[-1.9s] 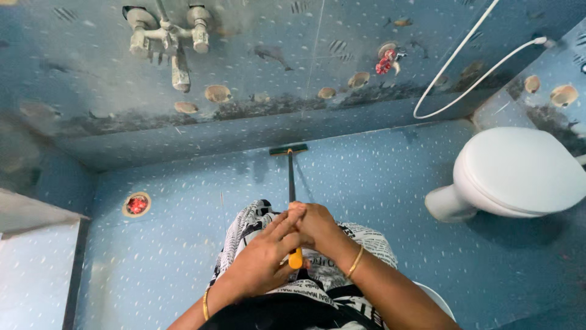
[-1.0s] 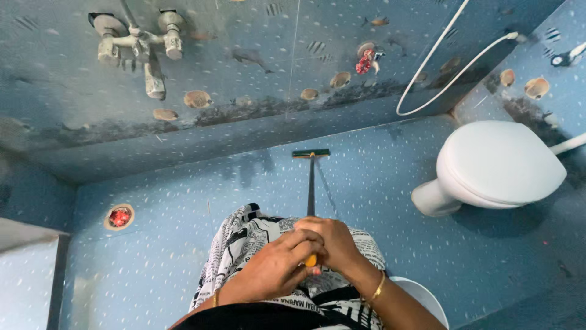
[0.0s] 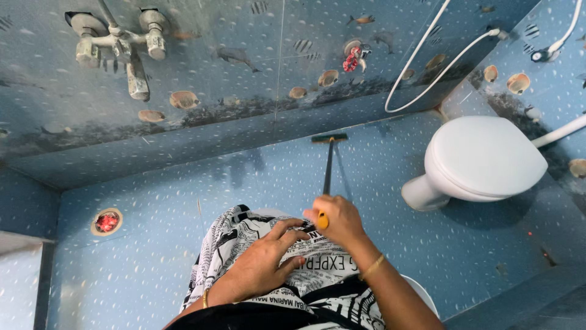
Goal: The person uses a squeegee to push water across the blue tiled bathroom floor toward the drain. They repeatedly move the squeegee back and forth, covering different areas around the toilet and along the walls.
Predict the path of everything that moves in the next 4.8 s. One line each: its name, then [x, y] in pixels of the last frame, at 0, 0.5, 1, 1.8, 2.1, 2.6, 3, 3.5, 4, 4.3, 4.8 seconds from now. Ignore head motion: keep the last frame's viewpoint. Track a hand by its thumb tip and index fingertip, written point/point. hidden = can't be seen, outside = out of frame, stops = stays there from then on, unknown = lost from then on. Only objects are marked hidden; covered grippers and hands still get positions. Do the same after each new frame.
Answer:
long-handled floor squeegee with yellow grip: [328, 174] [354, 161] [358, 162] [358, 171] [330, 187] [326, 199] [361, 180] [371, 186] [361, 200] [395, 187] [339, 220]
left hand: [304, 262]/[306, 238] [303, 266]/[303, 245] [301, 272]/[305, 252] [302, 271]/[309, 252] [304, 271]/[309, 251] [302, 266]/[306, 240] [301, 275]/[304, 252] [307, 270]/[308, 247] [307, 269]/[313, 235] [305, 271]/[311, 242] [315, 283]/[316, 249]
right hand: [303, 212]/[317, 215] [338, 193]/[345, 191] [349, 197]/[353, 193] [340, 209]/[347, 209] [315, 232]/[325, 231] [306, 251]/[310, 242] [331, 218]/[341, 217] [330, 218]/[344, 219] [320, 219]/[335, 223] [358, 208]/[369, 207] [303, 264]/[307, 252]

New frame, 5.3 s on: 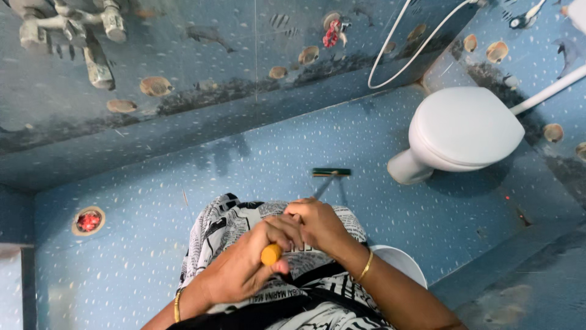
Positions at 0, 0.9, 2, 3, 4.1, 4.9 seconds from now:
long-handled floor squeegee with yellow grip: [318, 194] [291, 199] [313, 166] [312, 185] [343, 162] [330, 166]
left hand: [291, 266]/[283, 249] [292, 287]/[283, 273] [288, 261]/[288, 233] [285, 263]/[284, 252] [285, 267]/[283, 256] [292, 268]/[289, 257]
right hand: [288, 227]/[294, 224] [263, 237]/[261, 230] [295, 189]/[306, 191] [277, 236]/[294, 231] [323, 188]/[330, 189] [306, 199]/[317, 198]

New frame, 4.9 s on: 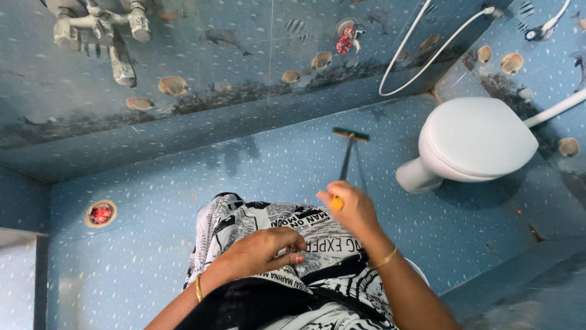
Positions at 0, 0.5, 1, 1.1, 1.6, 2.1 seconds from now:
long-handled floor squeegee with yellow grip: [345, 166] [359, 196] [354, 182] [338, 191] [312, 203] [306, 193]
left hand: [304, 262]/[301, 251] [307, 263]/[306, 251] [306, 259]/[309, 227] [309, 268]/[311, 240] [312, 297]/[298, 275] [287, 262]/[293, 236]
right hand: [319, 197]/[330, 197] [319, 232]/[330, 234] [316, 226]/[320, 222] [303, 246]/[313, 237] [291, 288]/[298, 260] [285, 233]/[284, 225]

